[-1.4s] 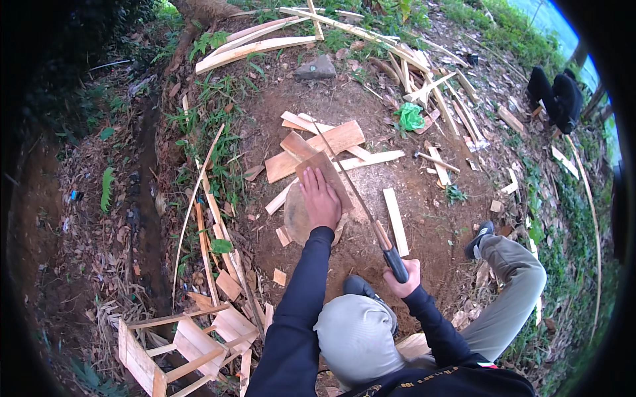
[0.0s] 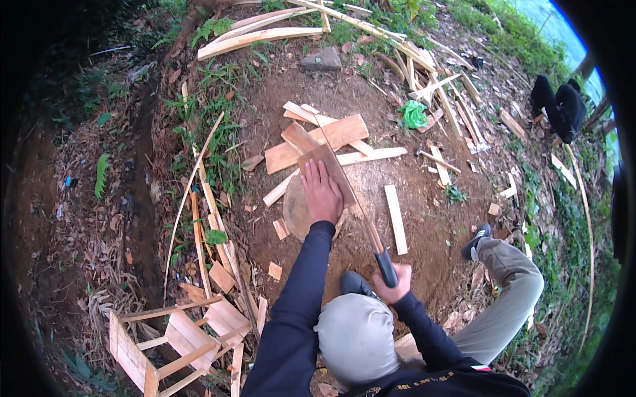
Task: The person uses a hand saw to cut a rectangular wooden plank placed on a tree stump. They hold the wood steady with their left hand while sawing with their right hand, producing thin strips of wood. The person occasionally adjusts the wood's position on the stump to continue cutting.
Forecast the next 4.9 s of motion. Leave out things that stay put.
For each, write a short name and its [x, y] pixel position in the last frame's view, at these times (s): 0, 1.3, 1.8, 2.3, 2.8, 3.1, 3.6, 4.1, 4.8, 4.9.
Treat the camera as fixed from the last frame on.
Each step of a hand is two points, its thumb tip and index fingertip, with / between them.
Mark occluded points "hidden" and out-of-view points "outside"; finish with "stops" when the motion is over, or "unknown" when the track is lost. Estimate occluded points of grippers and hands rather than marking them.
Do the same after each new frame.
hand saw with black and wood handle: [358, 201] [365, 209] [364, 206] [363, 206] [363, 211] [363, 212] [363, 214] [364, 212] [361, 205] [369, 219]
right hand: [375, 276]/[381, 278] [383, 274]/[385, 277] [381, 270]/[384, 273] [380, 270]/[384, 273] [377, 277]/[381, 279] [379, 284]/[382, 286] [380, 286]/[386, 289] [380, 285]/[386, 289] [380, 281]/[389, 287] [387, 291]/[396, 297]

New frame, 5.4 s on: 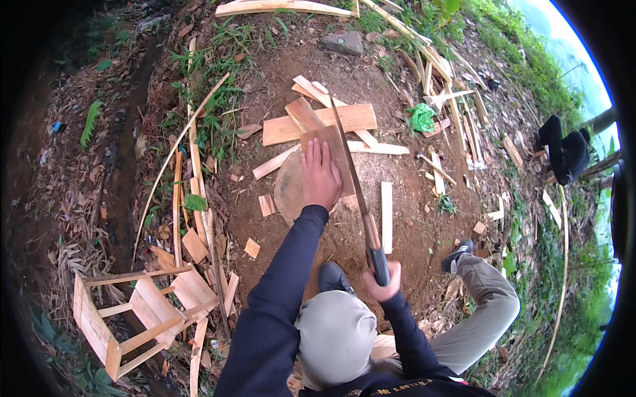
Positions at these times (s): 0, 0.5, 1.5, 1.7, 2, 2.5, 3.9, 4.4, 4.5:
hand saw with black and wood handle: [359, 195] [359, 208] [356, 197] [364, 219] [366, 216] [364, 204] [368, 226] [362, 210] [362, 209]
right hand: [364, 275]/[374, 283] [364, 290]/[371, 293] [364, 277]/[371, 281] [372, 299]/[378, 303] [371, 296]/[380, 302] [371, 285]/[381, 293] [371, 306]/[375, 310] [369, 292]/[376, 299] [369, 292]/[376, 298]

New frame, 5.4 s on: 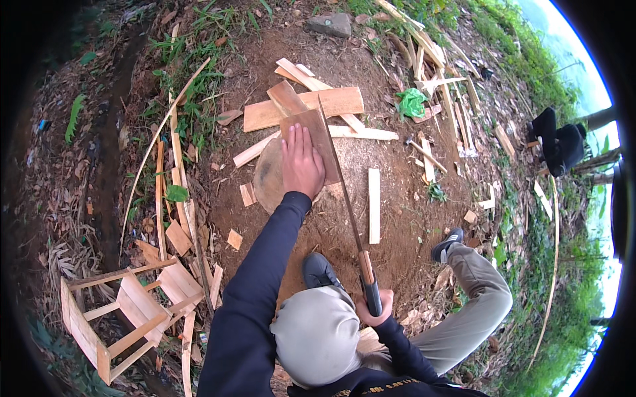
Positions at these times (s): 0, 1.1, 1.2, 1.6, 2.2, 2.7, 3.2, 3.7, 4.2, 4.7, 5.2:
hand saw with black and wood handle: [350, 211] [338, 189] [337, 189] [337, 192] [351, 203] [339, 193] [336, 187] [346, 202] [347, 187] [341, 174] [341, 182]
left hand: [314, 150]/[304, 129] [311, 153]/[304, 132] [310, 153]/[303, 132] [306, 136]/[302, 117] [308, 136]/[301, 116] [305, 134]/[298, 115] [300, 135]/[293, 115] [302, 134]/[295, 115] [305, 135]/[296, 115] [306, 135]/[298, 115] [311, 139]/[305, 118]
right hand: [358, 297]/[362, 300] [343, 274]/[349, 276] [344, 273]/[349, 275] [346, 272]/[353, 278] [355, 285]/[358, 286] [352, 275]/[356, 276] [355, 273]/[361, 274] [364, 283]/[367, 282] [364, 271]/[371, 276] [356, 251]/[362, 256] [342, 258]/[349, 264]

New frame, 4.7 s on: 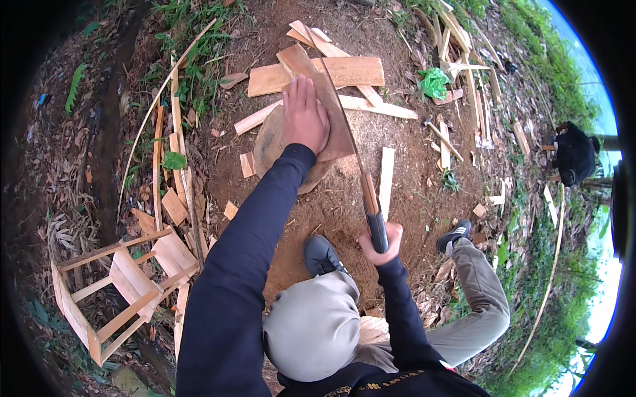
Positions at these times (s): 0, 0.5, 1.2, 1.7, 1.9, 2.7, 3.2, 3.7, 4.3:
hand saw with black and wood handle: [356, 151] [355, 160] [353, 161] [356, 169] [361, 186] [364, 187] [357, 162] [359, 167] [361, 171]
right hand: [363, 239]/[370, 245] [347, 246]/[354, 253] [360, 259]/[366, 260] [364, 257]/[368, 257] [372, 277]/[377, 280] [371, 277]/[375, 279] [365, 254]/[370, 257] [374, 266]/[379, 270] [370, 261]/[375, 264]

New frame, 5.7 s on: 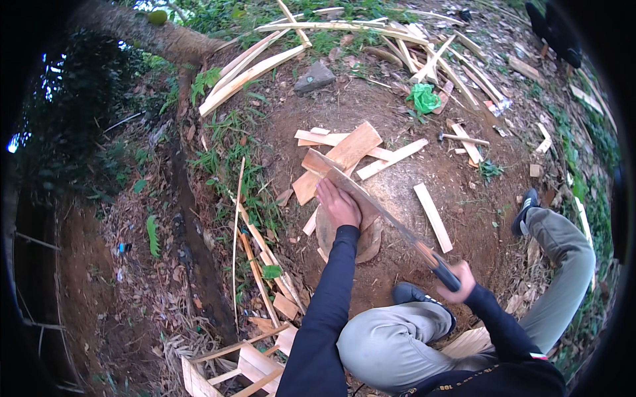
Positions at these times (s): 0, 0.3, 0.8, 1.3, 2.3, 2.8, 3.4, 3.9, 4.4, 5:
hand saw with black and wood handle: [393, 220] [381, 206] [380, 219] [385, 225] [385, 216] [389, 222] [389, 220] [388, 218] [432, 199] [457, 190]
short wide brown wooden plank: [348, 201] [348, 201] [349, 205] [346, 206] [349, 205] [345, 205] [348, 205] [350, 197] [351, 201] [309, 189]
left hand: [341, 189]/[326, 178] [341, 190]/[329, 177] [345, 190]/[335, 175] [341, 188]/[329, 176] [342, 189]/[328, 177] [339, 186]/[326, 176] [344, 188]/[329, 177] [343, 190]/[329, 179] [361, 196]/[332, 180] [307, 204]/[305, 187]
right hand: [437, 285]/[445, 284] [422, 268]/[431, 266] [408, 296]/[415, 294] [418, 295]/[425, 294] [423, 286]/[429, 284] [430, 294]/[436, 289] [427, 290]/[437, 288] [433, 287]/[443, 288] [469, 278]/[477, 281] [485, 273]/[492, 280]

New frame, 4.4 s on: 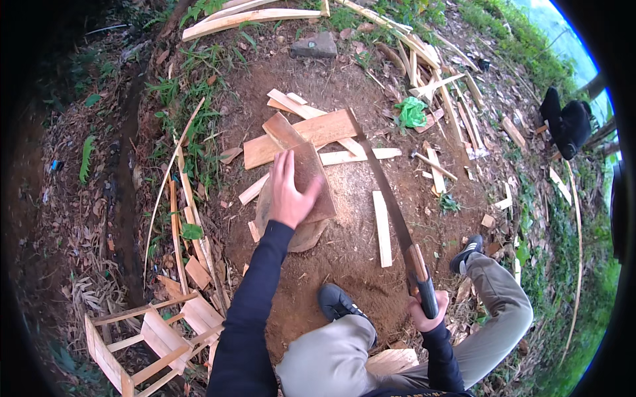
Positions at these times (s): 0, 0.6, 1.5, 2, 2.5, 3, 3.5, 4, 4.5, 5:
hand saw with black and wood handle: [394, 210] [419, 210] [413, 212] [393, 211] [351, 231] [352, 233] [350, 225] [352, 234] [345, 219] [347, 221]
short wide brown wooden plank: [303, 184] [263, 154] [252, 167] [294, 191] [301, 188] stops
left hand: [316, 181]/[290, 154] [254, 172]/[259, 150] [244, 196]/[248, 177] [300, 199]/[276, 173] [300, 174]/[281, 154] stops
right hand: [410, 301]/[418, 307] [425, 300]/[431, 308] [420, 304]/[429, 311] [407, 294]/[409, 304] [375, 301]/[376, 300] [375, 303]/[374, 302] [378, 301]/[377, 300] [373, 310]/[376, 310] [368, 295]/[371, 296] [371, 302]/[377, 306]

